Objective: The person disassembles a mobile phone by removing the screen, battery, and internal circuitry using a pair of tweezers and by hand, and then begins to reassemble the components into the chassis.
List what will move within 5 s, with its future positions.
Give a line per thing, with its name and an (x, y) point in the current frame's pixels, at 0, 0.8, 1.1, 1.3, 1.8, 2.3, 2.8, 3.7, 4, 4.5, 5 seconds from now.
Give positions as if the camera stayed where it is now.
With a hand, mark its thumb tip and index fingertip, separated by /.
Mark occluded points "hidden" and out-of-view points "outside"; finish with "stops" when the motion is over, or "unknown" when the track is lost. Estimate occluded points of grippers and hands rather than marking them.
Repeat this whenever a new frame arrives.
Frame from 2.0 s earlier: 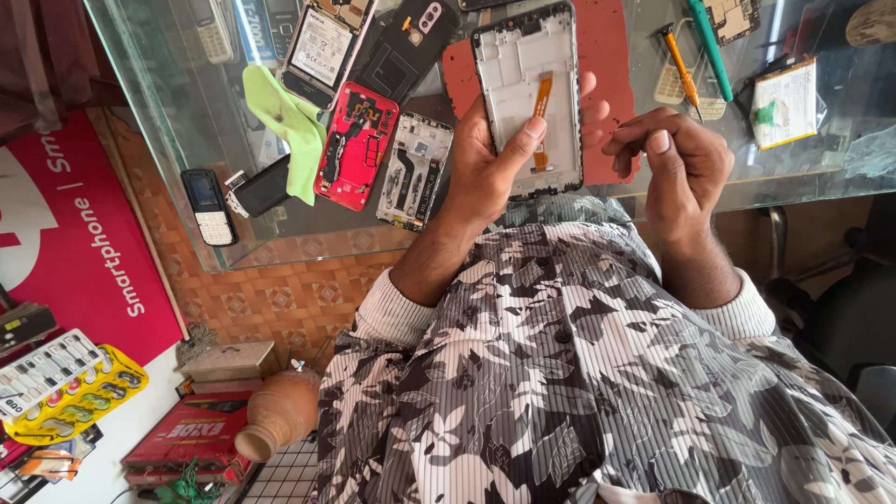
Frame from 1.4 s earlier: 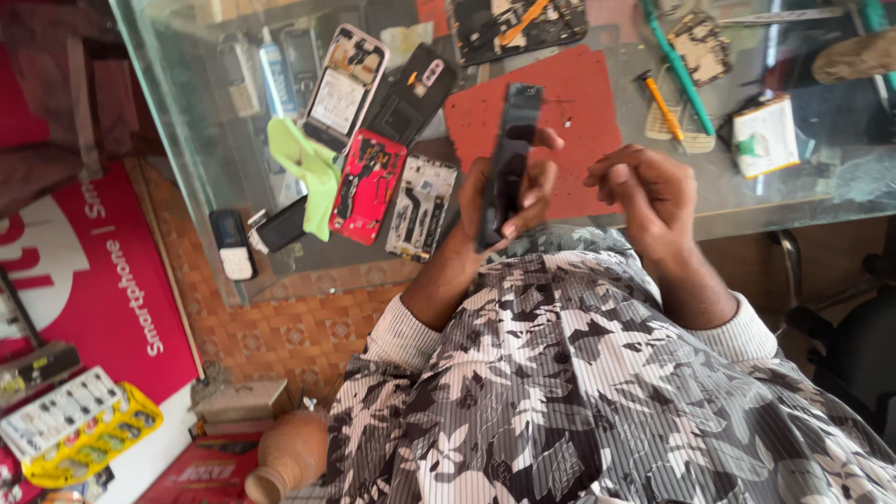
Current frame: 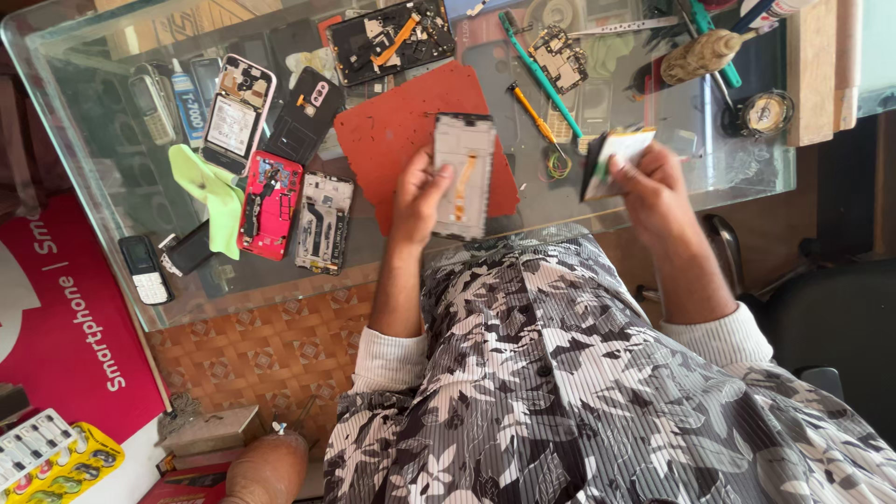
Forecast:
black phone screen assembly with orange flex cable: (461, 176) (462, 148) (460, 141) (457, 140) (461, 143) (467, 165) (472, 178) (473, 191) (468, 160) (453, 137) (454, 133)
white phone battery with yellow edges: (617, 162) (606, 156) (592, 154) stops
left hand: (450, 168)/(457, 150) (465, 122)/(525, 126) (461, 119)/(525, 108) (448, 118)/(523, 106) (443, 111)/(526, 115) (447, 125)/(534, 151) (455, 138)/(540, 171) (454, 155)/(544, 185) (448, 130)/(536, 141) (447, 109)/(513, 100) (435, 114)/(500, 111)
right hand: (611, 158)/(601, 143) (619, 151)/(598, 143) (602, 147)/(597, 140) (601, 146)/(598, 141) (602, 140)/(600, 133) stops

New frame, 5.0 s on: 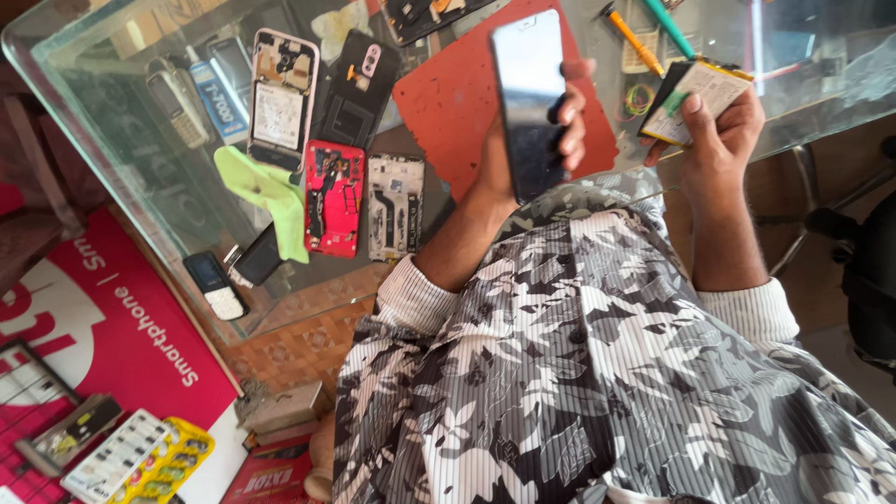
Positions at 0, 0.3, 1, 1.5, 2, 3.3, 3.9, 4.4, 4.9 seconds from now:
black phone screen assembly with orange flex cable: (531, 105) (595, 107) (685, 137) (729, 88) (708, 96) stops
white phone battery with yellow edges: (696, 102) (732, 91) (737, 99) (773, 44) (738, 59) stops
left hand: (508, 86)/(584, 71) (573, 106)/(576, 85) (624, 171)/(646, 130) (618, 163)/(636, 141) (580, 160)/(585, 148) (499, 145)/(493, 138) (499, 144)/(494, 139) (497, 143)/(495, 139) (504, 144)/(502, 130)
right hand: (693, 89)/(698, 77) (749, 83)/(715, 95) (756, 87)/(731, 83) (773, 33)/(784, 36) (681, 57)/(709, 15) unknown

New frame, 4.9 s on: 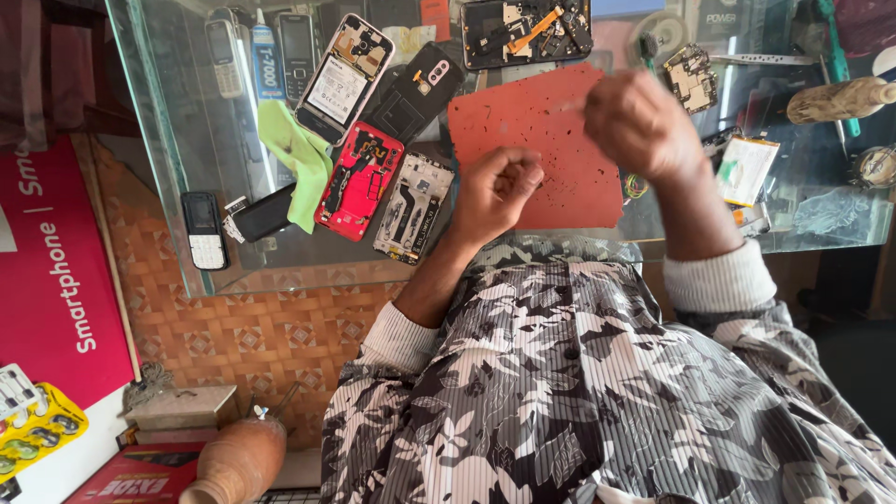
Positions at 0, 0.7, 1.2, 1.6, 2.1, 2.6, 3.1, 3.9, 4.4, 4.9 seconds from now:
silver phone midframe with display: (414, 207) (414, 207) (414, 207) (414, 207) (414, 207) (414, 207) (414, 207) (414, 207) (417, 175) (422, 184)
red phone back housing: (358, 181) (358, 181) (358, 181) (358, 181) (358, 181) (358, 181) (349, 158) (362, 166) (358, 160) (358, 160)
thin metal tweezers: (596, 63) (569, 161) (534, 157) (470, 115) hidden hidden hidden hidden hidden hidden
black adhesive strip: (426, 225) (426, 225) (426, 225) (426, 225) (426, 225) (426, 225) (426, 225) (426, 225) (425, 201) (434, 208)
left hand: (539, 172)/(538, 161) (538, 166)/(540, 149) (474, 159)/(472, 149) (332, 96)/(299, 73) (312, 168)/(294, 164) (364, 192)/(297, 152) (361, 189)/(308, 150) (441, 211)/(395, 171) stops
right hand: (600, 95)/(605, 106) (573, 164)/(623, 106) (526, 150)/(533, 145) (490, 110)/(490, 104) unknown

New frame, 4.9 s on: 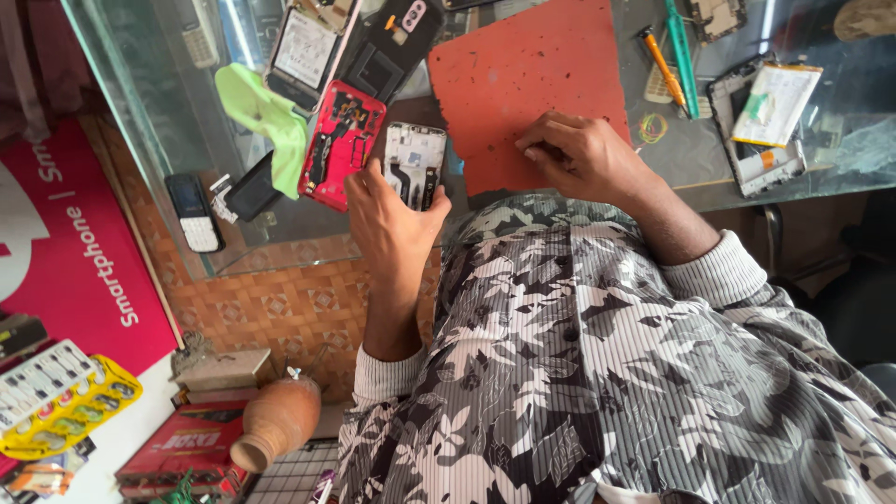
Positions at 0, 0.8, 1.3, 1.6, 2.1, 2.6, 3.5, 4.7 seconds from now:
silver phone midframe with display: (413, 165) (576, 93) (559, 96) (571, 97) (603, 100) (579, 111) (550, 125) (553, 130)
red phone back housing: (342, 144) (350, 128) (347, 137) (410, 131) (487, 92) stops
black adhesive strip: (428, 189) (598, 105) (585, 105) (595, 108) (620, 113) (598, 128) (573, 135) (567, 156)
left hand: (437, 188)/(378, 162) (376, 157)/(353, 152) (370, 178)/(364, 173) (429, 173)/(424, 170) (514, 131)/(507, 120) (560, 140)/(558, 110) (507, 109)/(558, 86) (513, 113)/(556, 111)
right hand: (533, 155)/(526, 143) (600, 120)/(605, 91) (587, 119)/(587, 89) (594, 121)/(594, 87) (620, 120)/(622, 86) (606, 139)/(604, 110) (587, 149)/(572, 115) (592, 128)/(593, 125)

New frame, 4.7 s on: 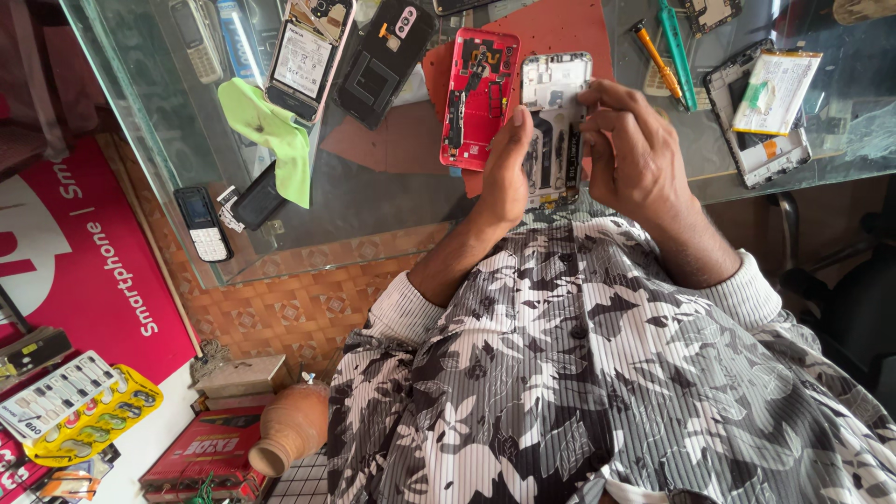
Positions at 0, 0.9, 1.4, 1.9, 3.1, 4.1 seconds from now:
silver phone midframe with display: (554, 129) (532, 117) (520, 115) (495, 120) (457, 134) (473, 148)
thin metal tweezers: (580, 109) hidden hidden hidden (487, 144) hidden
black adhesive strip: (573, 154) (571, 175) (568, 195) (612, 148) hidden hidden
left hand: (515, 114)/(558, 110) (482, 101)/(549, 81) (471, 97)/(538, 75) (433, 114)/(504, 79) (500, 161)/(425, 95) (508, 176)/(446, 99)
right hand: (593, 126)/(594, 124) (608, 186)/(604, 192) (607, 218)/(598, 220) (630, 131)/(633, 124) (491, 131)/(492, 122) (506, 123)/(498, 125)

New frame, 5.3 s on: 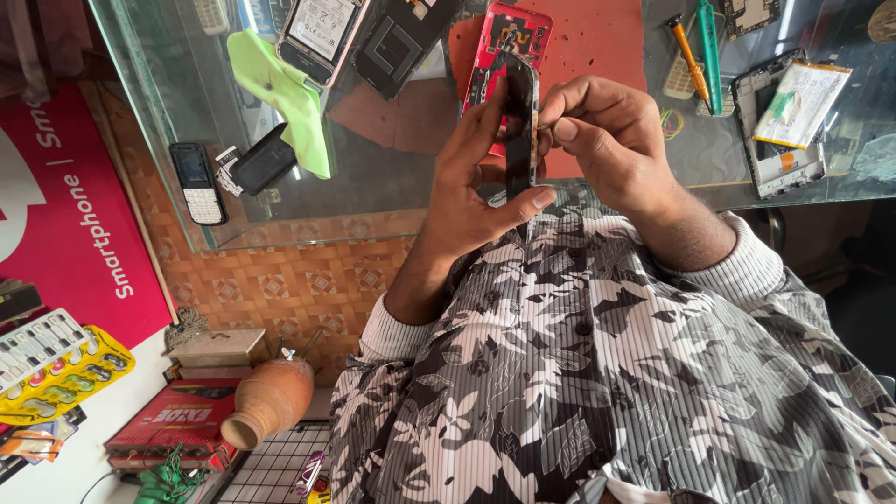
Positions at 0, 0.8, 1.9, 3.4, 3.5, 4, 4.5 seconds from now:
silver phone midframe with display: (521, 137) (531, 130) (552, 164) (567, 174) stops
thin metal tweezers: (546, 127) (592, 116) (655, 85) hidden hidden hidden hidden
left hand: (551, 191)/(502, 79) (506, 146)/(549, 105) (523, 181)/(574, 165) (570, 190)/(569, 202) (569, 193)/(567, 205) (558, 187)/(572, 196) (555, 187)/(573, 196)
right hand: (564, 123)/(547, 123) (609, 96)/(607, 93) (607, 96)/(615, 84) (609, 110)/(612, 102) stops

